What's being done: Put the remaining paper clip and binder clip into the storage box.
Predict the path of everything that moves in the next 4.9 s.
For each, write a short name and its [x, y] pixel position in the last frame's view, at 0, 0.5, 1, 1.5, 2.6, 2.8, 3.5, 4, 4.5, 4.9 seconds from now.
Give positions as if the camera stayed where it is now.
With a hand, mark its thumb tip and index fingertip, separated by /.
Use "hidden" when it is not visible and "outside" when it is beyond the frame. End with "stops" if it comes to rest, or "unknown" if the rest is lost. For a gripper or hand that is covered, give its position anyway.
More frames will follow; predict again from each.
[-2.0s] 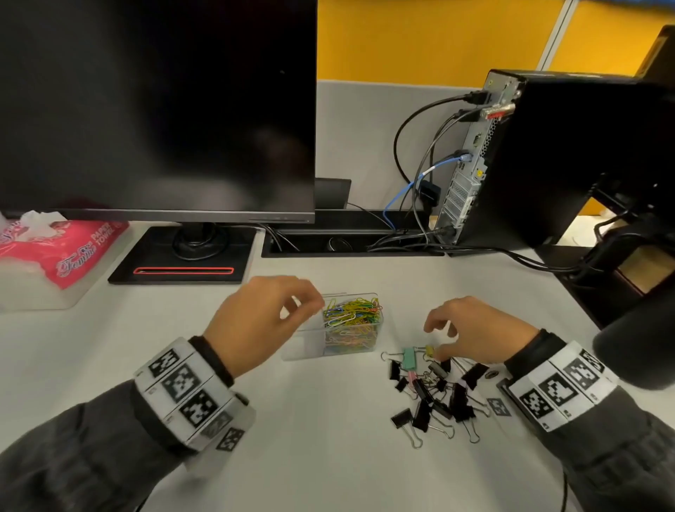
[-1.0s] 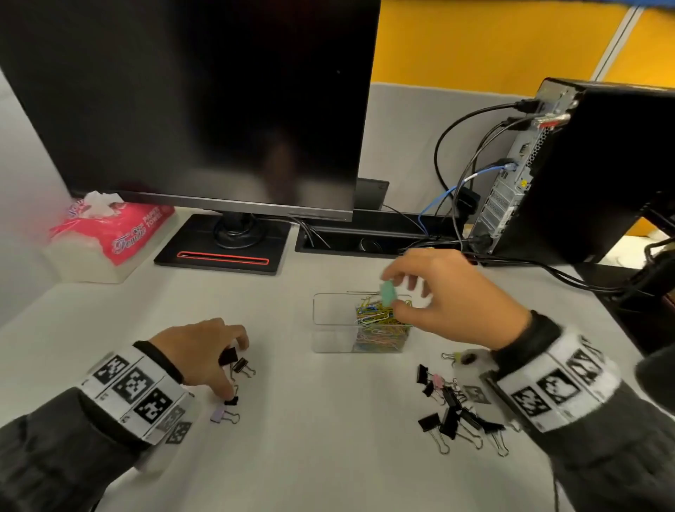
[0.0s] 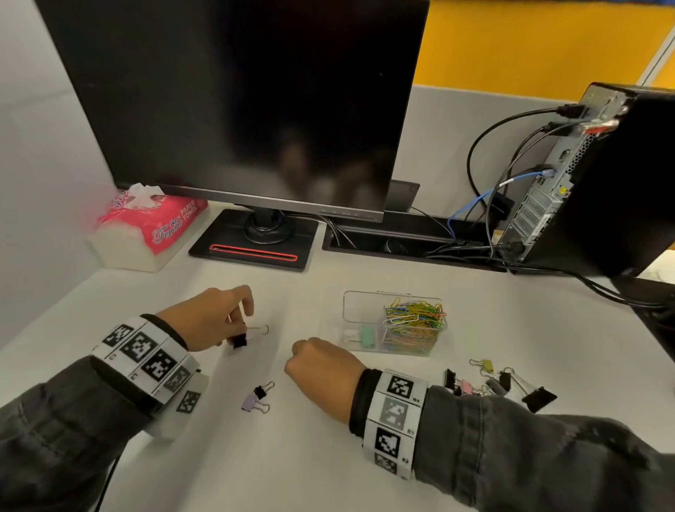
lilac binder clip: [250, 402] [250, 402] [254, 390] hidden [354, 291] [356, 306] hidden hidden hidden hidden
small black binder clip: [239, 340] [225, 320] [218, 329] [222, 332] [240, 340] [240, 339] [341, 290] hidden hidden hidden
medium black binder clip: [457, 428] [457, 428] [457, 428] [457, 428] [457, 428] [457, 428] [457, 428] [457, 428] [454, 402] [359, 318]
left hand: [246, 322]/[248, 319] [227, 302]/[240, 312] [223, 309]/[235, 322] [228, 312]/[240, 325] [246, 322]/[258, 334] [247, 321]/[257, 333] [347, 295]/[356, 283] [376, 305]/[381, 295] [352, 298]/[365, 278] [342, 322]/[346, 280]
right hand: [316, 364]/[303, 373] [294, 351]/[276, 358] [241, 394]/[263, 364] [292, 384]/[278, 368] [348, 291]/[348, 281] [358, 302]/[361, 298] [442, 317]/[441, 309] [493, 394]/[483, 387] [449, 411]/[446, 402] [369, 293]/[366, 271]

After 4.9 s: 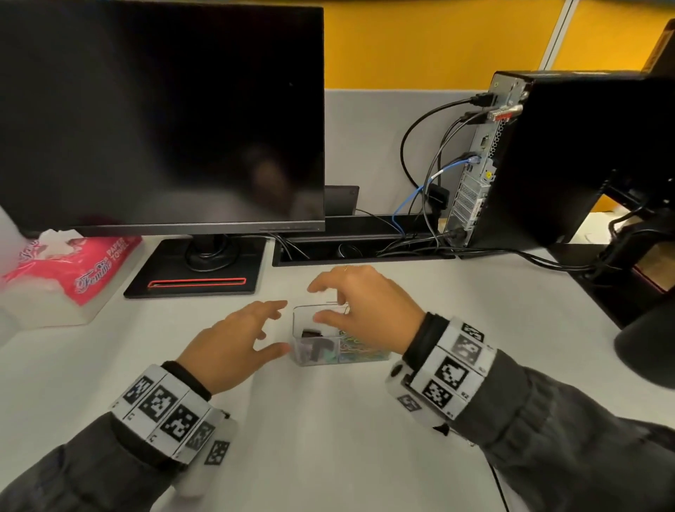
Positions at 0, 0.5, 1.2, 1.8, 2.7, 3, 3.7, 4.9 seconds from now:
pink binder clip: [427, 382] [427, 382] [427, 382] [427, 382] [427, 382] [426, 382] [424, 384] [319, 331]
large black binder clip: hidden [497, 378] [482, 412] stops
small black binder clip: hidden hidden [458, 372] [457, 368] [372, 295] [363, 259] hidden hidden
left hand: [293, 343]/[292, 297] [378, 381]/[383, 357] [432, 393]/[425, 367] [402, 367]/[413, 371] [301, 311]/[317, 294] [292, 314]/[311, 296] [411, 381]/[429, 375] [322, 317]/[324, 306]
right hand: [313, 309]/[308, 286] [486, 402]/[472, 342] [465, 371]/[436, 360] [456, 367]/[447, 364] [365, 297]/[372, 296] [346, 269]/[355, 280] [488, 397]/[468, 384] [447, 382]/[458, 383]

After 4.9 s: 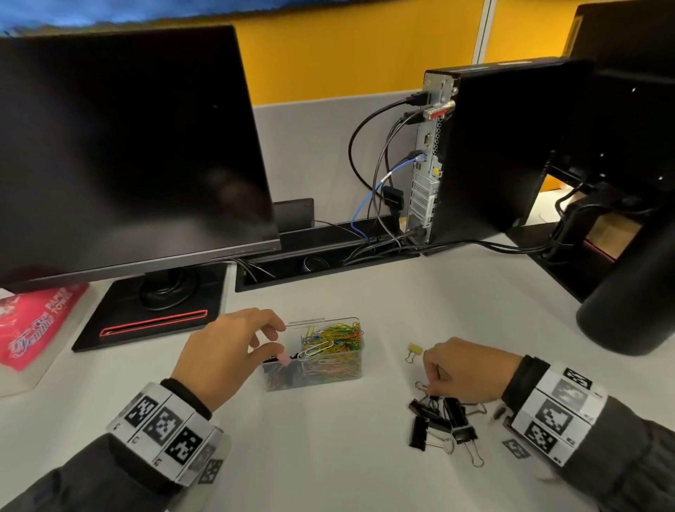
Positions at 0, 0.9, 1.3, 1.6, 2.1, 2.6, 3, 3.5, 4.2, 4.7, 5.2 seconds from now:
clear plastic storage box: [313, 355] [306, 360] [307, 363] [309, 359] [307, 359] [307, 361] [306, 360] [307, 360] [307, 360] [303, 362] [303, 364]
yellow binder clip: [416, 349] [416, 349] [414, 350] [414, 350] [389, 300] hidden hidden hidden hidden hidden hidden
large black binder clip: [422, 410] [422, 410] [422, 410] [422, 410] [422, 410] [422, 410] [422, 410] [422, 410] [410, 411] [324, 334] [286, 352]
left hand: [284, 342]/[284, 331] [280, 377]/[278, 329] [279, 375]/[277, 329] stops
right hand: [422, 387]/[434, 385] [339, 333]/[345, 328] [288, 317]/[278, 300] [415, 361]/[407, 336] [384, 303]/[387, 295] [346, 316]/[345, 305] [447, 456]/[441, 418] [439, 427]/[433, 408] [411, 403]/[390, 400] [325, 354]/[311, 336] [282, 337]/[269, 325]

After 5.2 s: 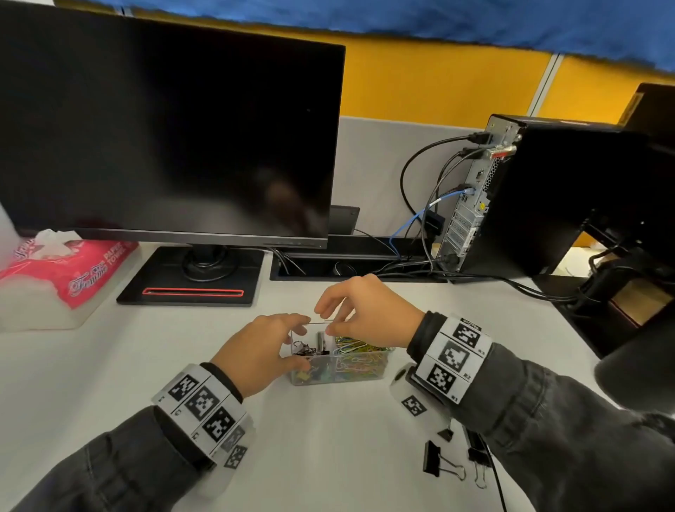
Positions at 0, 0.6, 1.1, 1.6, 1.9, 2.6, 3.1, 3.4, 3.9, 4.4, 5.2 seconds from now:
medium black binder clip: [445, 434] [443, 430] [437, 421] [437, 380] [346, 318] [325, 342] hidden hidden hidden hidden hidden
small black binder clip: [460, 390] [460, 390] [460, 390] [460, 390] [460, 390] [460, 390] [460, 390] [460, 390] [449, 391] [445, 339] [320, 345]
left hand: [310, 358]/[314, 315] [307, 365]/[325, 347] [316, 367]/[314, 341] [317, 373]/[327, 354] [312, 372]/[311, 329] [323, 372]/[331, 331] [319, 360]/[328, 345] [314, 363]/[317, 354] [315, 363]/[315, 345] [318, 363]/[308, 363] [321, 369]/[329, 337]
right hand: [325, 327]/[314, 313] [448, 428]/[449, 410] [443, 415]/[425, 405] [432, 381]/[424, 386] [344, 320]/[334, 315] [453, 381]/[445, 372] [476, 446]/[473, 427] [467, 407]/[468, 397] [449, 392]/[441, 378] [446, 344]/[438, 342] [436, 318]/[436, 310]

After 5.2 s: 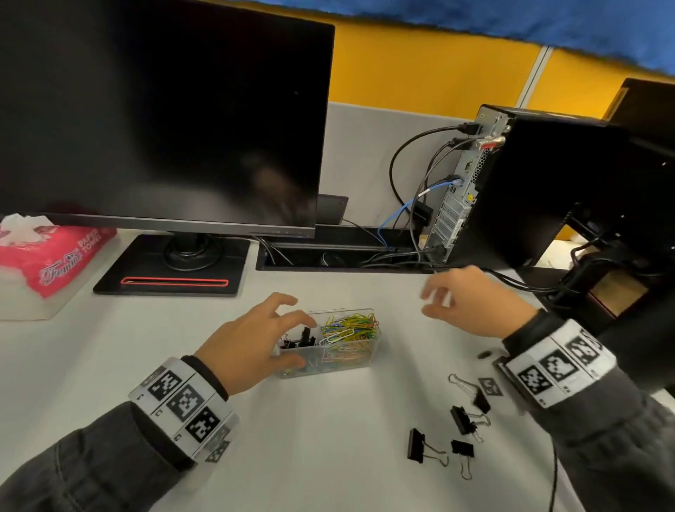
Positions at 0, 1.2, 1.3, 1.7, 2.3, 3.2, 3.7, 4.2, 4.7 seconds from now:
large black binder clip: [416, 444] [416, 444] [417, 439] [401, 424] [399, 419] [394, 412] stops
large black binder clip: [462, 420] [462, 420] [462, 420] [460, 401] [499, 357] [339, 316] hidden hidden hidden
large black binder clip: [481, 400] [498, 363] [502, 387] [502, 393] [548, 367] [392, 297] [372, 285] [399, 306] [381, 305]
left hand: [307, 359]/[316, 327] [425, 445]/[433, 408] [436, 457]/[443, 410] [408, 435]/[412, 413] [460, 380]/[464, 370] [297, 335]/[306, 325] [300, 310]/[304, 306] [317, 325]/[330, 301] [317, 322]/[321, 303]
right hand: [423, 308]/[423, 300] [480, 379]/[473, 361] [473, 423]/[462, 380] [470, 412]/[477, 408] [504, 368]/[500, 357] [353, 309]/[356, 302] [356, 276]/[358, 273] [379, 300]/[370, 288] [362, 314]/[377, 301]

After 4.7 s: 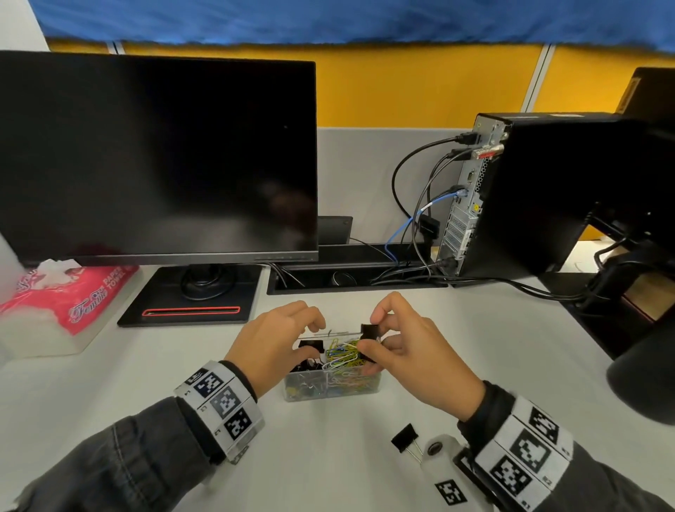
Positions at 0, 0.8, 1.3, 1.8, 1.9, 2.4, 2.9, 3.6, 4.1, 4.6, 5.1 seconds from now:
large black binder clip: [404, 437] [404, 437] [404, 437] [404, 437] [404, 437] [404, 437] [402, 437] [318, 333] hidden hidden hidden
large black binder clip: [369, 333] [324, 338] [296, 333] [288, 353] [286, 353] [300, 349] [293, 346] [285, 345] [281, 347] [284, 348] [288, 350]
left hand: [321, 347]/[324, 328] [292, 344]/[302, 335] [284, 345]/[297, 330] [270, 337]/[291, 331] [271, 333]/[291, 331] [298, 348]/[299, 330] [295, 346]/[302, 337] [291, 347]/[292, 343] [282, 346]/[298, 340] [286, 350]/[298, 325] [308, 354]/[318, 331]
right hand: [361, 339]/[375, 325] [323, 343]/[321, 332] [296, 334]/[294, 326] [294, 348]/[282, 344] [295, 344]/[282, 342] [344, 330]/[313, 324] [409, 446]/[401, 429] [321, 336]/[303, 327] [294, 357]/[292, 358] [299, 345]/[295, 331] [360, 330]/[350, 311]

